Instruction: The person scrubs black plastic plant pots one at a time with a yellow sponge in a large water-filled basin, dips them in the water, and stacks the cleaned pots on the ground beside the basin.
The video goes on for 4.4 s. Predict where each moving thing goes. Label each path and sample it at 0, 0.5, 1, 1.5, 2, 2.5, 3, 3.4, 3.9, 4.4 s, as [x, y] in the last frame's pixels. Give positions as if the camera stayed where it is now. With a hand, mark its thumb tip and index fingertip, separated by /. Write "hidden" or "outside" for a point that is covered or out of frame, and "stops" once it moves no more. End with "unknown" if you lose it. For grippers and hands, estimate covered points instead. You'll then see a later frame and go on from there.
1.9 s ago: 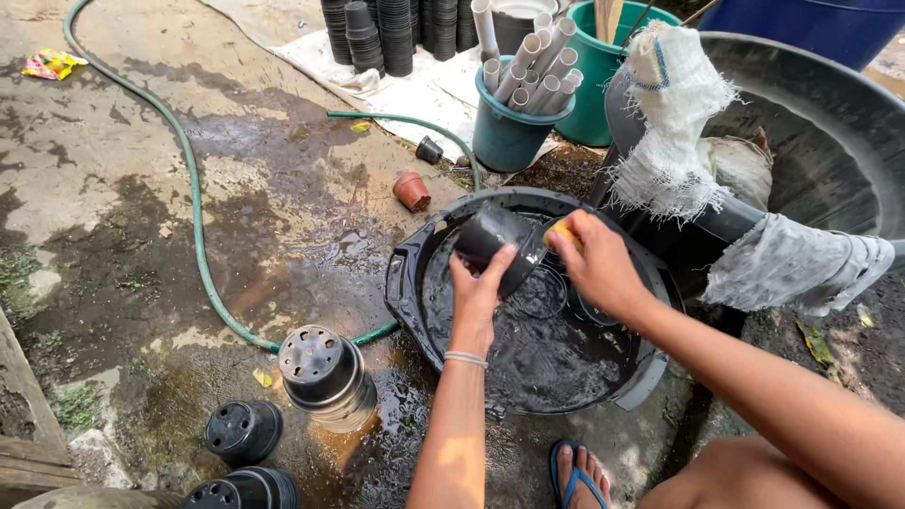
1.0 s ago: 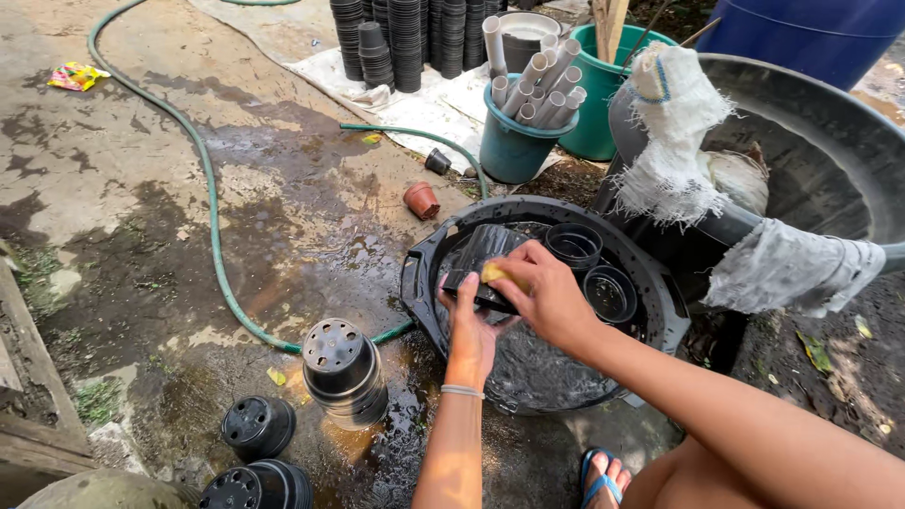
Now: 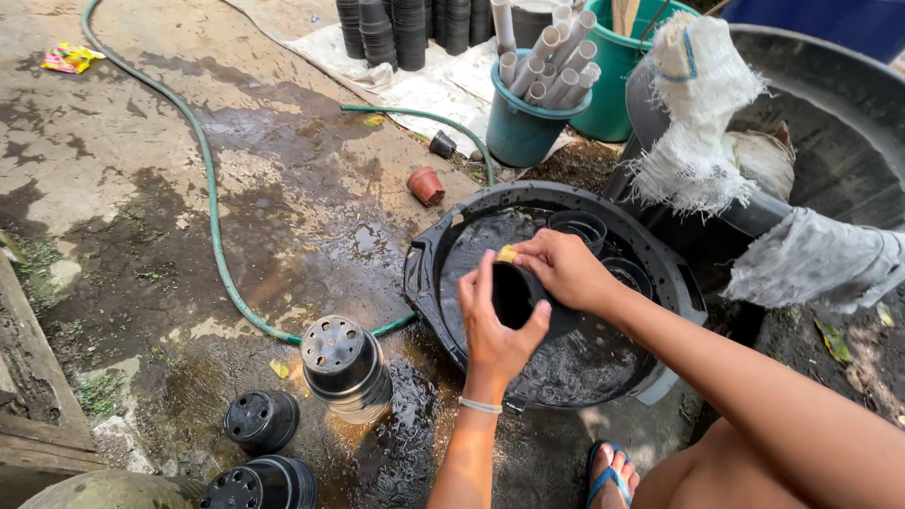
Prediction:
yellow sponge: [506, 254] [494, 292] [509, 246] [493, 276] [494, 292] [495, 264] [530, 228] [494, 264] [524, 279] [507, 309]
black plastic plant pot: [518, 294] [465, 279] [507, 292] [473, 296] [465, 271] [484, 272] [521, 284] [508, 296] [468, 241] [468, 252]
left hand: [539, 305]/[481, 255] [440, 263]/[412, 260] [513, 277]/[459, 255] [442, 259]/[446, 268] [413, 281]/[469, 264] [442, 278]/[458, 261] [476, 275]/[517, 269] [466, 274]/[504, 272] [414, 264]/[452, 238] [416, 266]/[441, 244]
right hand: [519, 261]/[508, 249] [513, 305]/[499, 282] [522, 256]/[518, 246] [507, 300]/[495, 278] [510, 314]/[501, 294] [515, 273]/[517, 256] [538, 240]/[545, 223] [508, 282]/[507, 266] [542, 304]/[529, 283] [528, 308]/[527, 295]

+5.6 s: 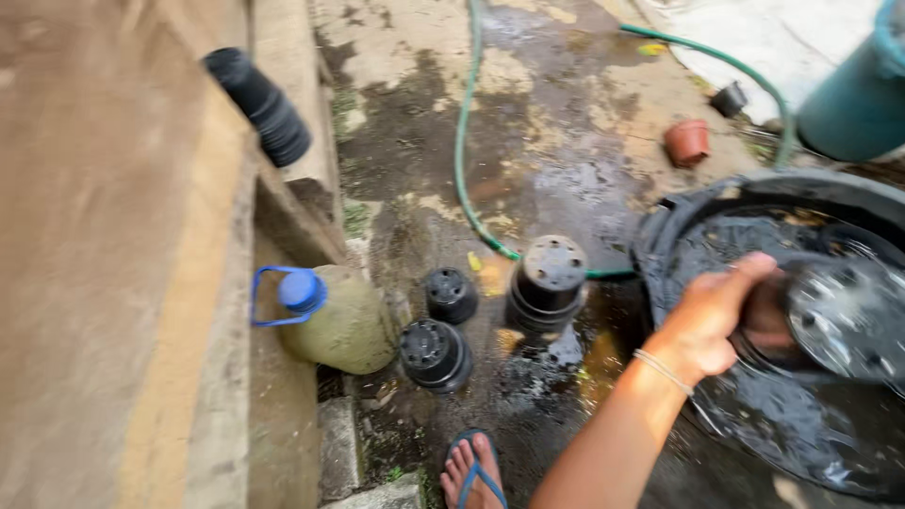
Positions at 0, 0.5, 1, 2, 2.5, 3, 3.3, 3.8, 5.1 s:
yellow sponge: hidden hidden outside [822, 255] [764, 310] [891, 256] [881, 258] [828, 256] [714, 310]
black plastic plant pot: [827, 320] [857, 347] [867, 333] [748, 280] [708, 231] [734, 260] [785, 275] [792, 302] [717, 246]
left hand: [762, 262]/[781, 282] [860, 320]/[851, 326] outside/[855, 324] [710, 247]/[738, 251] [629, 213]/[659, 216] [658, 220]/[692, 224] [718, 272]/[726, 213] [787, 343]/[761, 244] [661, 222]/[708, 214]

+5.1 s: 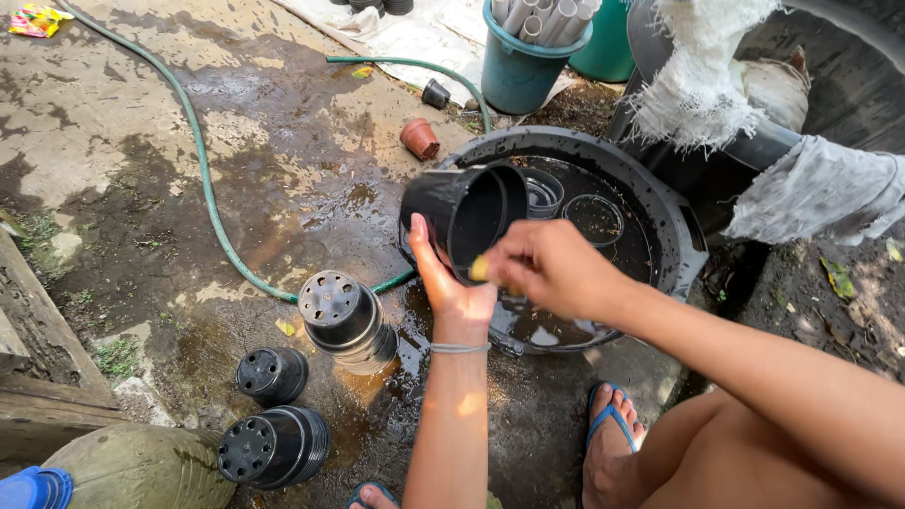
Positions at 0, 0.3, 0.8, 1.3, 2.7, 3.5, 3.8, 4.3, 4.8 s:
yellow sponge: [481, 267] [507, 219] [505, 203] [495, 189] hidden hidden hidden hidden hidden
black plastic plant pot: [464, 216] [467, 216] [458, 223] [485, 235] [518, 226] [509, 223] [513, 227] [521, 232] [508, 232]
left hand: [414, 217]/[446, 194] [424, 219]/[456, 194] [407, 231]/[439, 199] [440, 240]/[479, 210] [466, 211]/[509, 197] [450, 213]/[499, 199] [460, 209]/[513, 193] [452, 214]/[503, 200] [465, 217]/[503, 211]
right hand: [504, 263]/[495, 256] [520, 240]/[515, 224] [518, 234]/[508, 215] [499, 207]/[505, 208] [523, 251]/[514, 229] [502, 255]/[491, 243] [524, 232]/[519, 220] [504, 250]/[505, 243] [509, 269]/[505, 258]

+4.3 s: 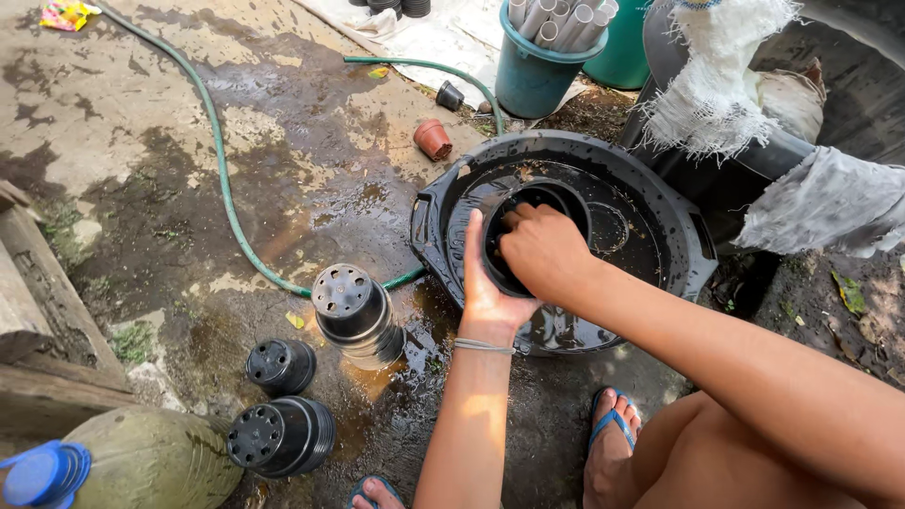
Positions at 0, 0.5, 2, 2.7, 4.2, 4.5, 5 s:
black plastic plant pot: [530, 233] [516, 234] [525, 280] hidden [554, 261] [556, 261] [186, 250]
left hand: [463, 213]/[514, 201] [475, 217]/[513, 213] [518, 289]/[465, 284] [507, 313]/[464, 320] [516, 310]/[514, 248] [522, 307]/[502, 242] [214, 236]/[125, 261]
right hand: [513, 251]/[514, 244] [517, 270]/[513, 259] [567, 320]/[554, 300] [549, 320]/[556, 311] [538, 280]/[537, 269] [552, 267]/[554, 263] [579, 323]/[574, 309]

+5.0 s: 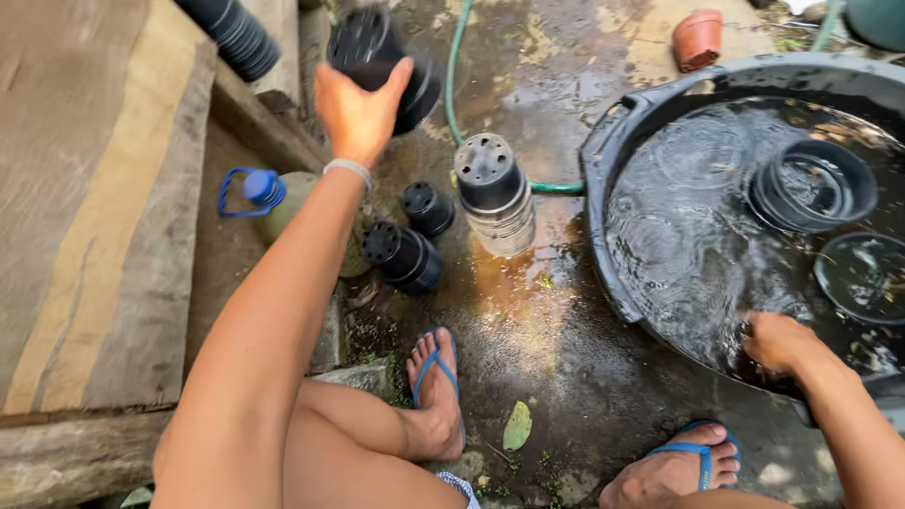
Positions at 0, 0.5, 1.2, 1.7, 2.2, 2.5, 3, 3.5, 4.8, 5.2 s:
yellow sponge: [760, 301] [767, 324] hidden hidden [720, 309] [764, 314] [764, 177] [744, 187] [755, 192] [792, 195]
black plastic plant pot: [382, 68] [380, 230] [379, 244] stops
black plastic plant pot: [703, 153] [703, 153] [703, 153] [703, 153] [707, 197] [718, 178] [724, 203] [700, 215] [689, 146] [672, 126]
left hand: [414, 69]/[348, 66] [400, 234]/[345, 196] [646, 285]/[632, 259] [647, 207]/[648, 203] [649, 199]/[649, 207] [650, 203]/[671, 200] [756, 228]/[776, 225] [714, 210]/[730, 207] [664, 171]/[713, 153] [636, 165]/[661, 149]
right hand: [734, 340]/[741, 324] [747, 331]/[746, 310] [711, 299]/[724, 314] [690, 306]/[702, 318] [704, 317]/[729, 289] [756, 320]/[772, 303] [769, 193]/[781, 163] [752, 210]/[761, 194] [744, 228]/[764, 191] [775, 209]/[805, 187]

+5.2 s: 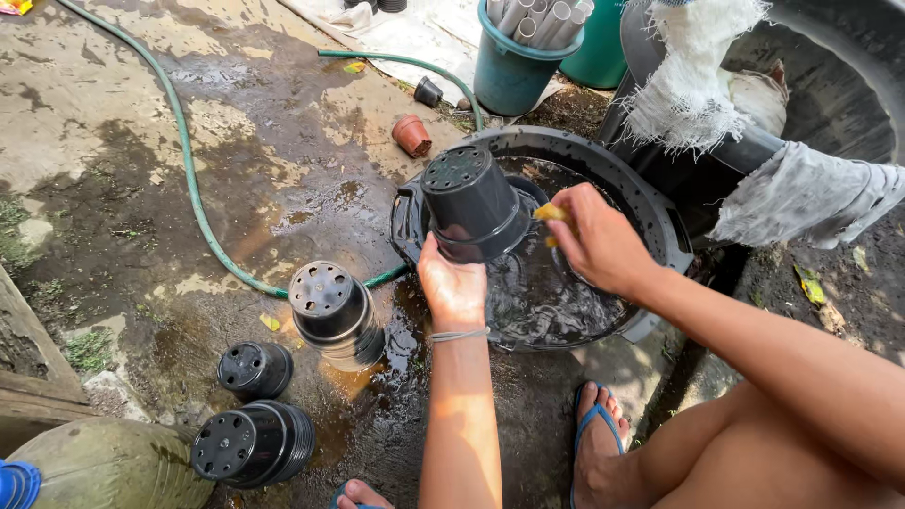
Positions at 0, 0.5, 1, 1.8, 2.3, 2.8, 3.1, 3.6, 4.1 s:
yellow sponge: [550, 213] [544, 201] [537, 207] [536, 235] [548, 208] [543, 197] [502, 247] [548, 199] [543, 201]
black plastic plant pot: [474, 202] [493, 222] [493, 226] [545, 290] [544, 258] [559, 253] [516, 233] [547, 239] [527, 251]
left hand: [433, 233]/[444, 214] [453, 238]/[468, 216] [458, 239]/[474, 220] [506, 246]/[520, 245] [521, 230]/[524, 229] [517, 227]/[534, 221] [468, 230]/[495, 217] [529, 226]/[530, 221] [487, 234]/[500, 233]
right hand: [547, 226]/[553, 206] [541, 211]/[545, 197] [539, 212]/[544, 202] [535, 232]/[529, 234] [549, 211]/[547, 204] [548, 206]/[545, 199] [523, 271]/[513, 262] [559, 208]/[555, 197] [549, 212]/[548, 207]

